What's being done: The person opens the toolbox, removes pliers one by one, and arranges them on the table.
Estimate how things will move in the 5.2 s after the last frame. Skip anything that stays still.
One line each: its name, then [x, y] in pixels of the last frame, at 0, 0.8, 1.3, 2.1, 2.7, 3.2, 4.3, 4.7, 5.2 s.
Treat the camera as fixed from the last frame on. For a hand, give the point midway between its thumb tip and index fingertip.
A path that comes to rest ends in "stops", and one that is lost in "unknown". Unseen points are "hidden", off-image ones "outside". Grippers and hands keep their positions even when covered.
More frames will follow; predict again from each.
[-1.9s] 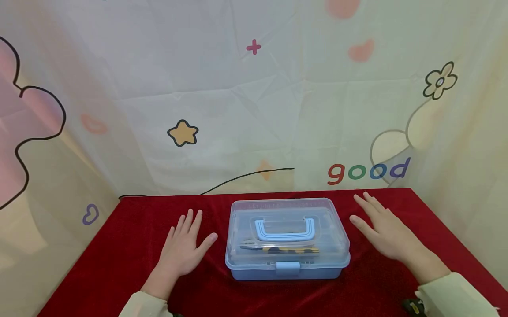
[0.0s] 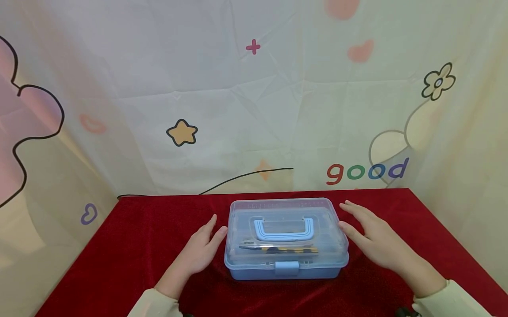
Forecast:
left hand: [227, 216] [238, 218] stops
right hand: [337, 211] [330, 218] [325, 220] [315, 236] [301, 260] [295, 269] [293, 262] [293, 263] [293, 273]

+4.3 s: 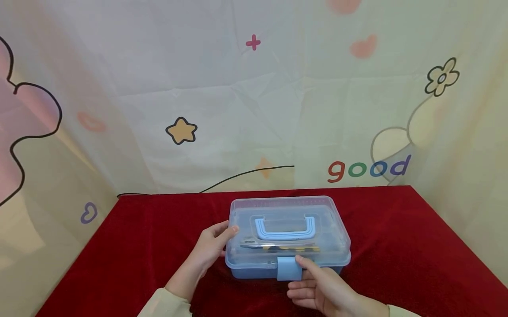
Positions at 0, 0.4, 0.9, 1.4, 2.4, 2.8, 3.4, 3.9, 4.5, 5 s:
left hand: [239, 219] [239, 218] [239, 218] [239, 218] [239, 218] [239, 218] [239, 218] [239, 217] [241, 222] [242, 230]
right hand: [294, 261] [294, 262] [294, 272] [297, 275] [302, 276] [302, 274] [304, 269] [311, 251] [326, 227] [329, 222]

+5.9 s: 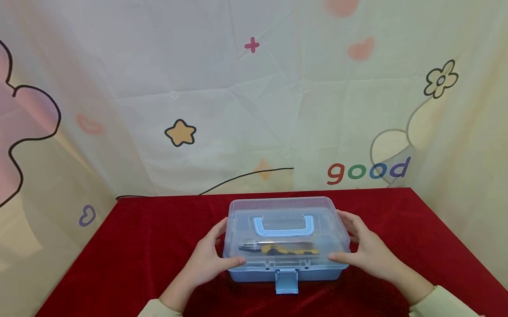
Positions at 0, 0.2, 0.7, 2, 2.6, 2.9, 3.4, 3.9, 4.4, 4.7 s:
blue plastic toolbox with clear lid: [287, 240] [287, 239] [286, 238] [286, 237] [286, 236] [286, 234] [286, 231] stops
left hand: [243, 229] [242, 228] [240, 222] [239, 211] [240, 206] [240, 201] [237, 195] [234, 197] [230, 198] [229, 194]
right hand: [330, 226] [330, 224] [329, 215] [329, 197] [325, 191] [326, 192] [334, 196] [335, 193] [335, 193] [335, 189]

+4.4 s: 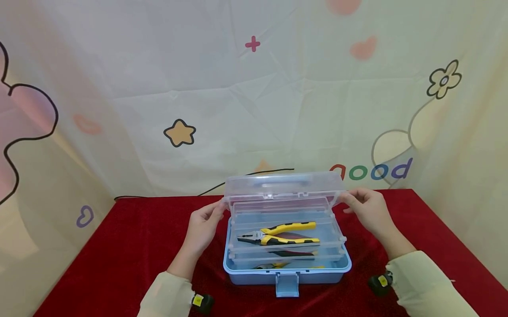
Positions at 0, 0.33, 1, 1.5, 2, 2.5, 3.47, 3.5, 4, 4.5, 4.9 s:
left hand: [230, 199] [229, 195] [231, 189] [230, 186] [232, 188] [231, 188] [233, 190] stops
right hand: [336, 194] [336, 190] [335, 182] [334, 179] [333, 176] [333, 174] [332, 177] stops

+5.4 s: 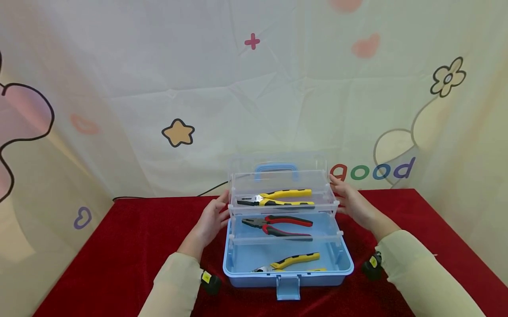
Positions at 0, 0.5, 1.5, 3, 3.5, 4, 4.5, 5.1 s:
left hand: [233, 193] [233, 195] [236, 197] [236, 202] [237, 205] [239, 217] [236, 227] [236, 229]

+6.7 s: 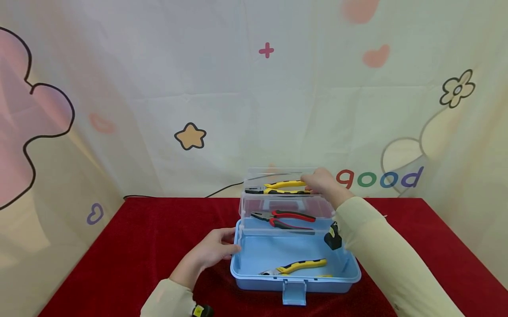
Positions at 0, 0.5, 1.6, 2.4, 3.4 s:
yellow and black combination pliers: [278, 188] [278, 187] [279, 188] [280, 188] [289, 188]
right hand: [304, 181] [305, 178] [294, 190] [288, 191] [300, 190]

